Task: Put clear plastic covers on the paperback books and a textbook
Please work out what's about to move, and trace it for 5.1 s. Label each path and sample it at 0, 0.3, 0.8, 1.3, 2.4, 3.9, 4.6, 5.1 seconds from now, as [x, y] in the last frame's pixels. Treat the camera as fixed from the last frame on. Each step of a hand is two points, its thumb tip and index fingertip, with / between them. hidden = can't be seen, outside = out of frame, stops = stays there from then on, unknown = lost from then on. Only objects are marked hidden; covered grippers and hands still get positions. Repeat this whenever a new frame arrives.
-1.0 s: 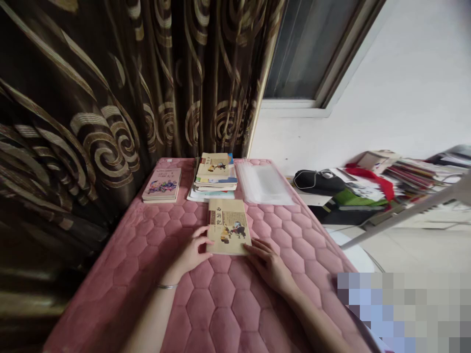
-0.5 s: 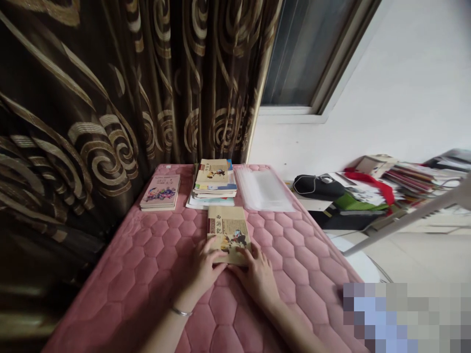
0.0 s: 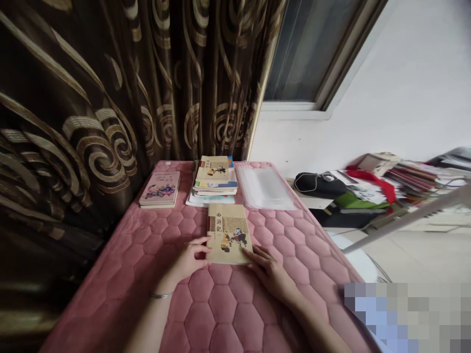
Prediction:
left hand: [207, 262]/[214, 252] [208, 263]/[214, 252] [208, 264]/[215, 250] [189, 234]/[196, 225] [201, 245]/[204, 228] [197, 241]/[203, 237] [197, 243]/[202, 236] [225, 246]/[207, 235]
right hand: [250, 262]/[243, 248] [253, 263]/[244, 251] [235, 208]/[233, 204] [255, 226]/[256, 231] [257, 231]/[253, 221] [255, 243]/[252, 239] [257, 245]/[253, 239] [230, 244]/[247, 236]

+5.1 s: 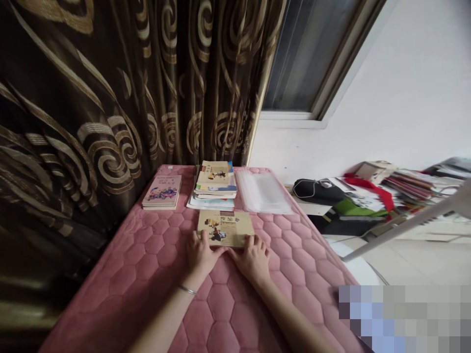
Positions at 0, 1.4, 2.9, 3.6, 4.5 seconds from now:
beige illustrated paperback book: [225, 228] [225, 230] [224, 240] stops
left hand: [224, 247]/[208, 236] [197, 242]/[204, 235] [206, 223]/[209, 223] [192, 257]/[209, 245] [217, 266]/[208, 248]
right hand: [229, 245]/[246, 238] [255, 245]/[250, 238] [243, 233]/[238, 227] [248, 252]/[242, 250] [227, 268]/[228, 262]

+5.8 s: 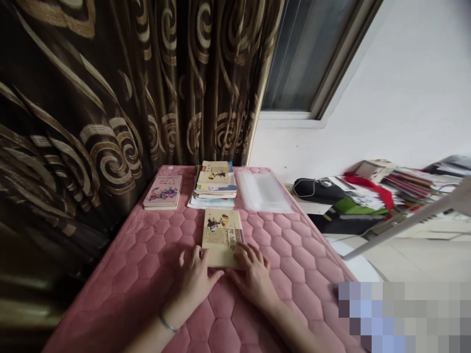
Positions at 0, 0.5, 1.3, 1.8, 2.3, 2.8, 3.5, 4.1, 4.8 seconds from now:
beige illustrated paperback book: [223, 236] [222, 236] [222, 236] [223, 238] [227, 245] [230, 238] [227, 227] stops
left hand: [218, 270]/[210, 255] [211, 264]/[209, 254] [201, 267]/[210, 254] [206, 266]/[210, 254] [191, 238]/[199, 237] [191, 229]/[199, 218] [197, 228]/[197, 217] [196, 230]/[199, 220] [220, 244]/[212, 232]
right hand: [230, 268]/[233, 255] [234, 265]/[233, 255] [246, 267]/[240, 259] [230, 213]/[229, 211] [253, 233]/[255, 240] [260, 240]/[258, 248] [254, 231]/[251, 235] [254, 232]/[251, 235] [231, 242]/[247, 236]

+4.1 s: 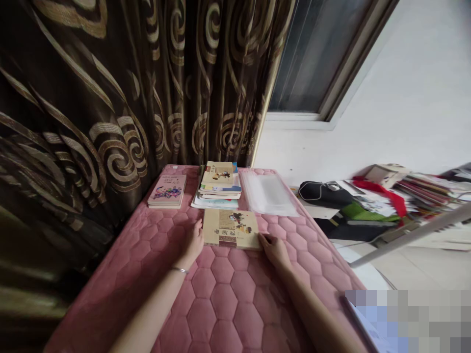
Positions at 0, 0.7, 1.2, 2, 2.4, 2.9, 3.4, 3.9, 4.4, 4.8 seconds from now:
left hand: [199, 229]/[202, 220] [223, 245]/[215, 232] [218, 243]/[214, 233] [199, 240]/[209, 235] [224, 246]/[210, 231] [225, 244]/[210, 232] [206, 243]/[206, 236] [200, 243]/[203, 230] [204, 243]/[201, 225] [201, 244]/[205, 221]
right hand: [259, 234]/[255, 237] [234, 243]/[251, 238] [243, 244]/[251, 238] [265, 247]/[254, 242] [242, 248]/[253, 243] [235, 243]/[253, 242] [260, 246]/[258, 246] [264, 246]/[258, 244] [263, 247]/[258, 238] [263, 248]/[258, 238]

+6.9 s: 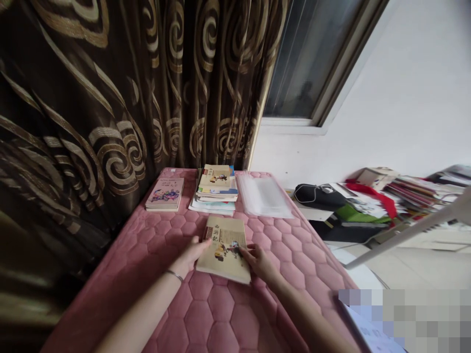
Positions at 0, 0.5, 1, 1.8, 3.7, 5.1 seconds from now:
beige illustrated paperback book: [225, 249] [230, 230] [230, 229] [234, 229] [229, 250] [216, 247]
left hand: [216, 238]/[207, 241] [218, 221]/[215, 226] [219, 221]/[215, 224] [214, 221]/[217, 218] unknown
right hand: [240, 246]/[242, 254] [243, 221]/[239, 229] [244, 224]/[240, 230] [250, 228]/[241, 220] [242, 247]/[239, 234] [233, 259]/[227, 261]

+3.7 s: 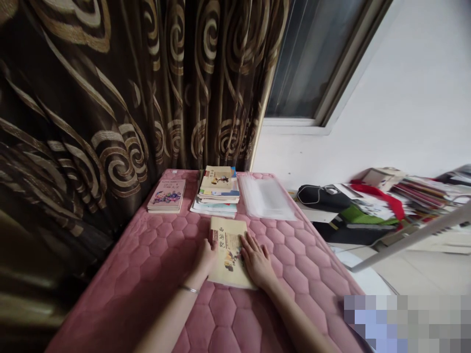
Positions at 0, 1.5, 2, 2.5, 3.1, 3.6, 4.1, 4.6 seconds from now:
beige illustrated paperback book: [230, 252] [216, 249] [169, 191] [167, 191] stops
right hand: [244, 249]/[241, 236] [234, 263]/[229, 264] [182, 194]/[180, 198] [174, 197]/[178, 195] [179, 205]/[183, 195] [177, 208]/[176, 202] [178, 208]/[175, 204] [177, 208]/[176, 208]

